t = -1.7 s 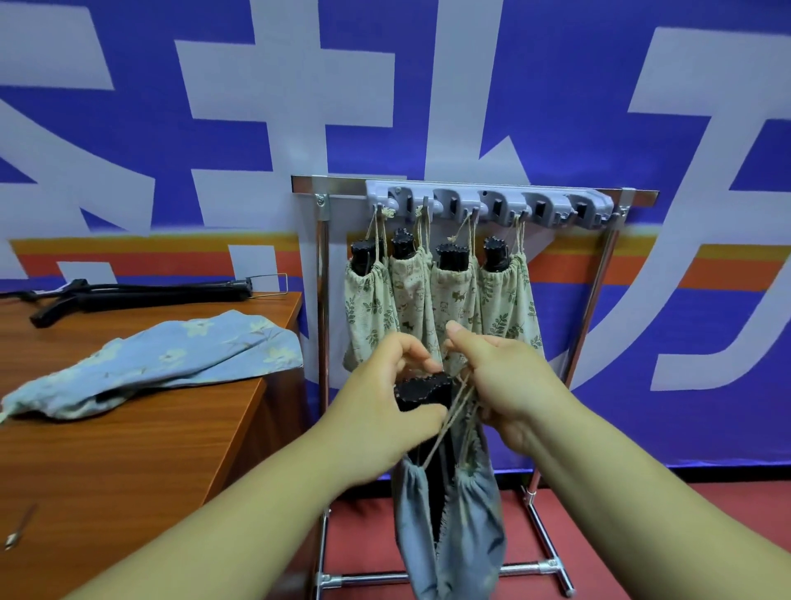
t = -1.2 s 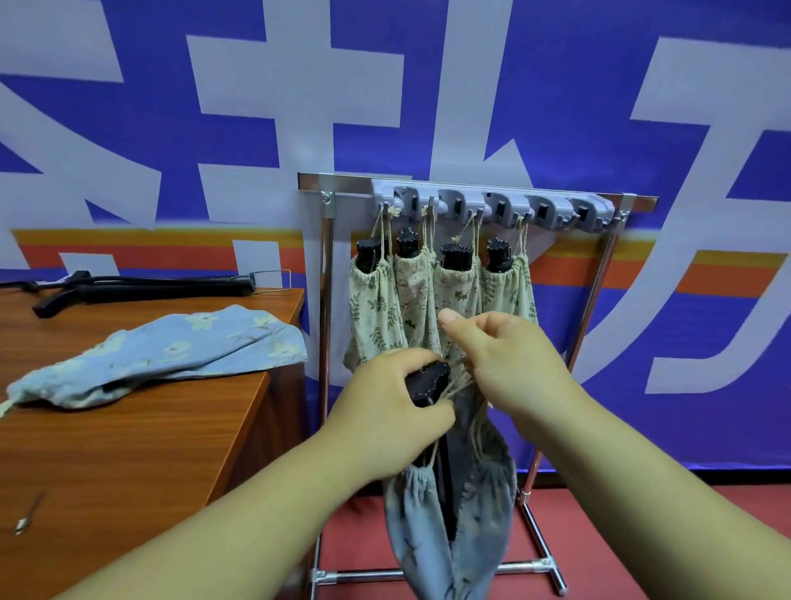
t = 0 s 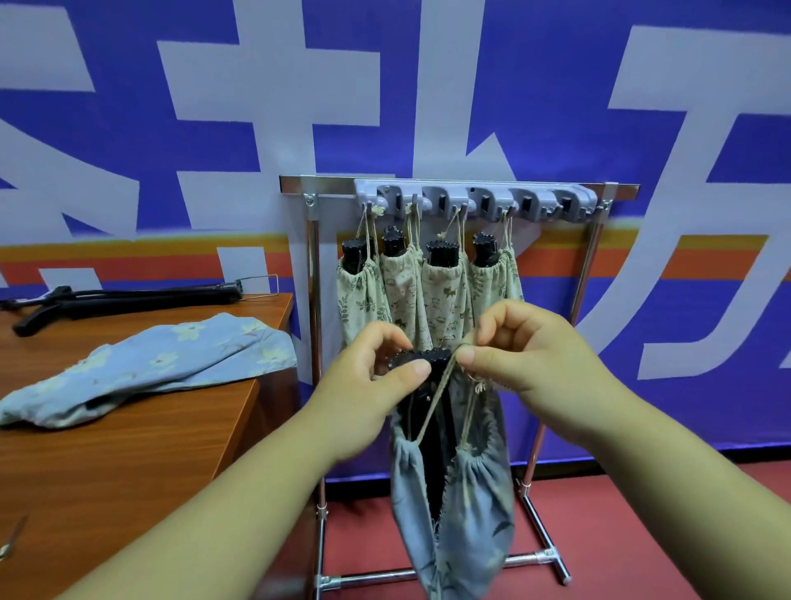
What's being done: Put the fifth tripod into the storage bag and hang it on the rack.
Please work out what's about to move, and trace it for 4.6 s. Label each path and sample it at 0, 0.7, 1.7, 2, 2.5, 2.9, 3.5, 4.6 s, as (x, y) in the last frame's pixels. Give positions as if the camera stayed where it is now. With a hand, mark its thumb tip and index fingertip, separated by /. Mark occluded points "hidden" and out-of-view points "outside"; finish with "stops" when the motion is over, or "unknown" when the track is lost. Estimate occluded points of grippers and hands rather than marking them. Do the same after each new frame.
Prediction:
blue floral drawstring bag: (457, 507) (514, 526) (475, 512) (534, 470) (688, 390) (661, 322) (597, 279) (587, 299)
black pump-like tripod: (434, 433) (474, 449) (453, 440) (538, 390) (664, 320) (636, 262) (579, 230) (576, 242)
left hand: (432, 370)/(418, 351) (449, 389)/(444, 362) (467, 382)/(464, 372) (545, 339)/(545, 328) (611, 266)/(617, 277) (607, 216)/(605, 228) (544, 194)/(544, 202) (375, 288)/(367, 273)
right hand: (458, 357)/(483, 343) (450, 349)/(498, 330) (479, 339)/(512, 319) (544, 319)/(579, 300) (642, 288)/(665, 268) (625, 226)/(636, 219) (566, 205)/(559, 200) (430, 273)/(428, 258)

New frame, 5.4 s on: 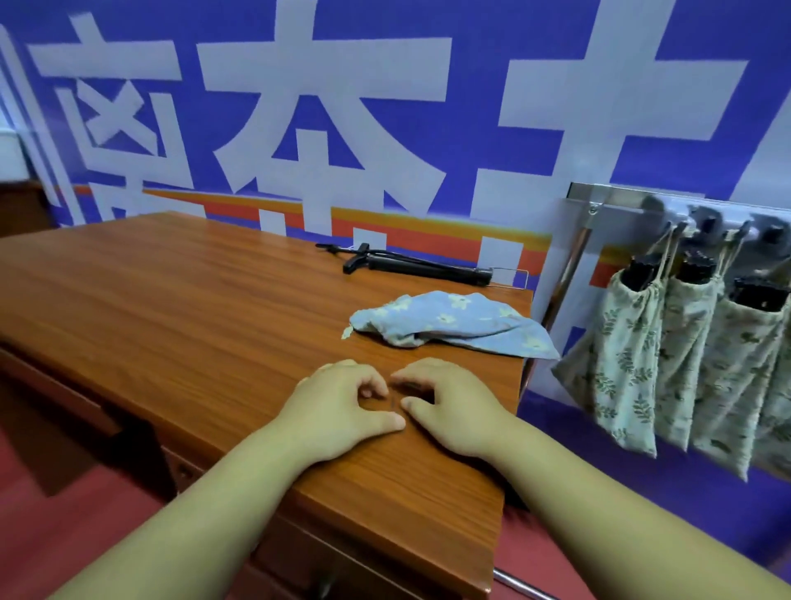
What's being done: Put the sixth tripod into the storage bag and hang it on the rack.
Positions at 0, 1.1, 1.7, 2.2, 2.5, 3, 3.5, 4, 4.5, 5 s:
light blue daisy drawstring bag: (451, 323) (458, 313) (462, 324) (463, 317) (455, 311) (432, 324) (431, 330) (417, 308) (418, 298) (432, 304)
black pump-like tripod: (414, 266) (414, 266) (414, 266) (414, 266) (414, 266) (414, 266) (414, 266) (414, 266) (417, 268) (447, 277)
left hand: (409, 420)/(388, 399) (403, 294)/(401, 304) (407, 315)/(415, 320) (421, 357)/(433, 346) (411, 311)/(415, 318) (420, 307)/(411, 285) (409, 323)/(423, 297) (395, 304)/(389, 270) (395, 291)/(390, 263) (407, 300)/(409, 271)
right hand: (403, 401)/(389, 379) (456, 317)/(456, 323) (456, 320)/(446, 323) (455, 314)/(452, 317) (431, 320)/(446, 328) (459, 308)/(472, 304) (453, 323)/(469, 307) (468, 290)/(461, 298) (448, 275)/(462, 267) (474, 287)/(490, 278)

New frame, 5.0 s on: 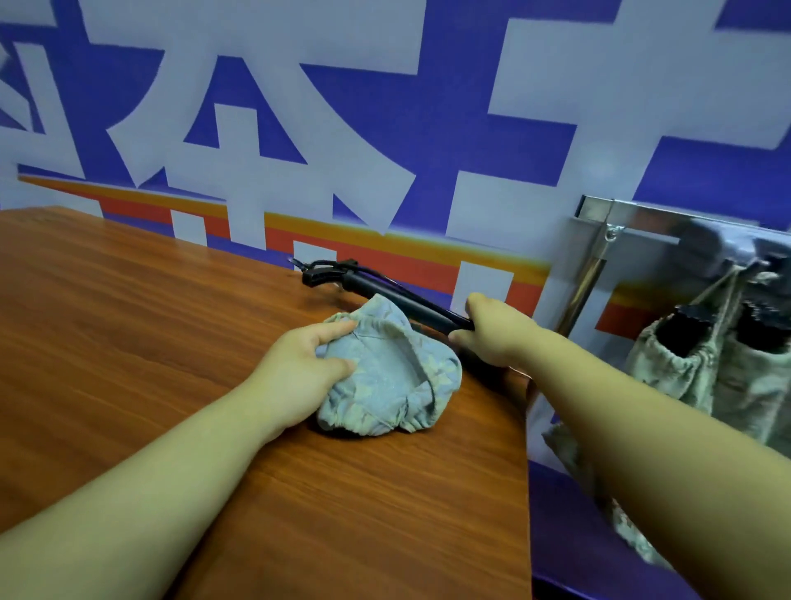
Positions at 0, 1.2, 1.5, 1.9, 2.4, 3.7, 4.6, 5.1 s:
light blue daisy drawstring bag: (389, 371) outside outside outside outside outside outside outside
black pump-like tripod: (414, 309) hidden outside outside outside outside outside hidden
left hand: (352, 361)/(357, 315) outside outside (633, 535)/(652, 468) (600, 522)/(601, 452) (643, 595)/(683, 521) (658, 593)/(663, 522) (614, 584)/(654, 535)
right hand: (450, 332)/(471, 319) outside outside outside outside outside outside outside

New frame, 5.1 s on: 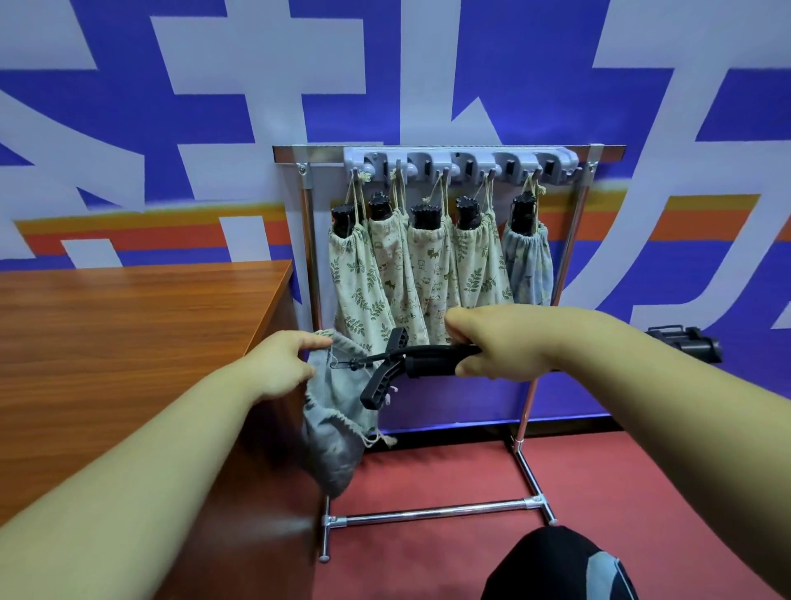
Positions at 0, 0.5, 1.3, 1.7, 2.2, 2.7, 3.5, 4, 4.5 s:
light blue daisy drawstring bag: (337, 418) (353, 422) (344, 415) (328, 416) (315, 449) (344, 421) (350, 422) (353, 423) (373, 418)
black pump-like tripod: (525, 354) (508, 374) (478, 372) (476, 345) (423, 280) (346, 233) (326, 219) (322, 225) (330, 252)
left hand: (306, 371)/(331, 340) (334, 371)/(368, 344) (378, 381)/(392, 341) (400, 380)/(399, 323) (383, 362)/(374, 353) (353, 331)/(357, 313) (345, 338)/(364, 308) (346, 344)/(364, 310) (350, 349)/(360, 321)
right hand: (458, 369)/(470, 345) (438, 402)/(445, 378) (411, 389)/(433, 357) (416, 372)/(426, 320) (382, 311)/(397, 289) (416, 319)/(421, 320) (400, 365)/(395, 353) (408, 361)/(402, 341) (424, 356)/(410, 338)

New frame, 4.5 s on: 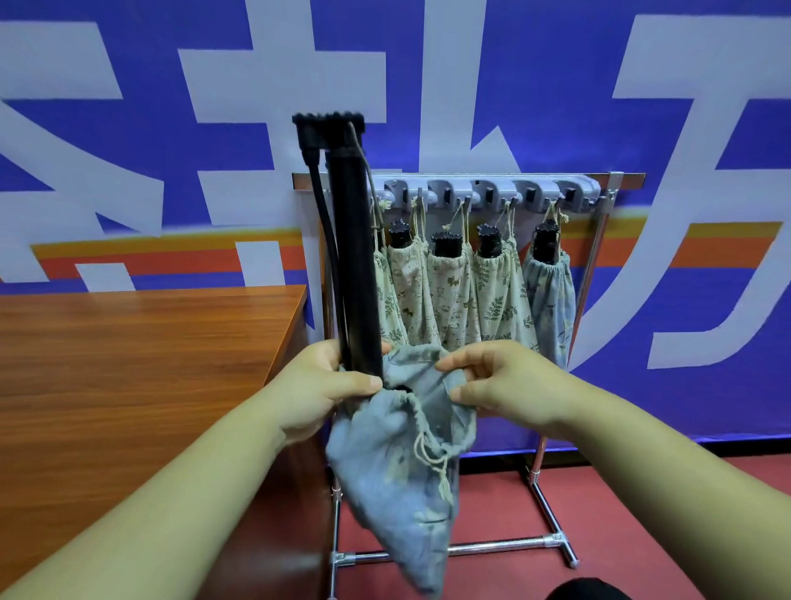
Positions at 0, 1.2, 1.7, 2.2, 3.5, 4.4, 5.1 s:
light blue daisy drawstring bag: (402, 464) (392, 470) (397, 463) (395, 464) (341, 477) (337, 491) (361, 501)
black pump-like tripod: (356, 285) (409, 316) (419, 333) (424, 348) (375, 379) (361, 403) (342, 405)
left hand: (377, 388)/(385, 357) (403, 373)/(403, 383) (378, 350)/(392, 341) (355, 351)/(373, 334) (344, 344)/(366, 333) (375, 327)/(376, 327) (336, 351)/(344, 345)
right hand: (454, 395)/(438, 375) (419, 327)/(404, 269) (421, 334)/(407, 295) (440, 340)/(457, 296) (431, 364)/(410, 312) (412, 389)/(390, 350) (425, 402)/(420, 374)

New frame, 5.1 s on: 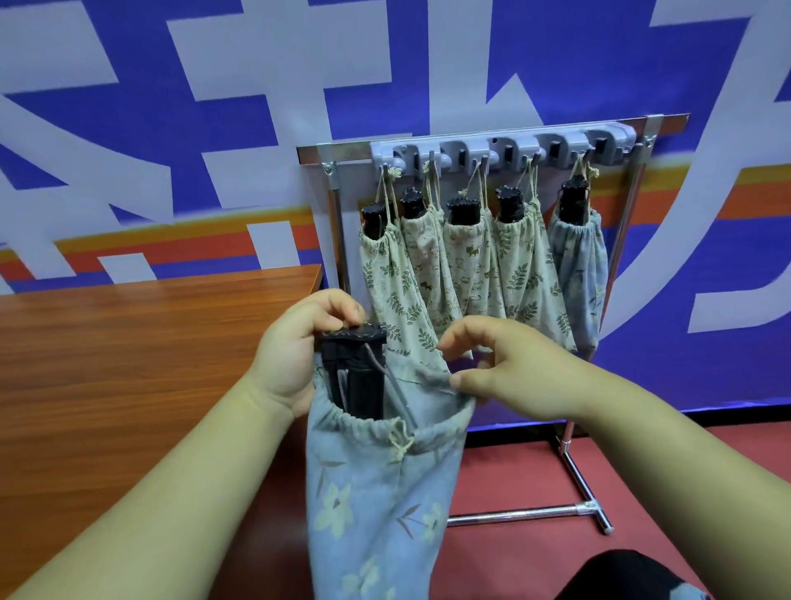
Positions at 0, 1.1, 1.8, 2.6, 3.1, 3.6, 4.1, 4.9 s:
light blue daisy drawstring bag: (383, 482) (397, 452) (385, 455) (427, 413) (446, 358) (454, 356) (464, 351) (463, 402)
black pump-like tripod: (358, 386) (344, 413) (324, 492) (435, 492) (419, 414) (415, 411) (408, 395) (402, 409)
left hand: (348, 331)/(357, 324) (370, 334)/(370, 334) (368, 327)/(366, 326) (390, 351)/(386, 324) (405, 424)/(435, 361) (402, 407)/(424, 388) (399, 415)/(427, 371) (398, 373)/(415, 371)
right hand: (447, 379)/(440, 351) (405, 351)/(403, 333) (402, 362)/(373, 367) (418, 285)/(417, 271) (460, 232)/(460, 219) (457, 231)/(454, 216) (463, 234)/(461, 219) (428, 283)/(435, 263)

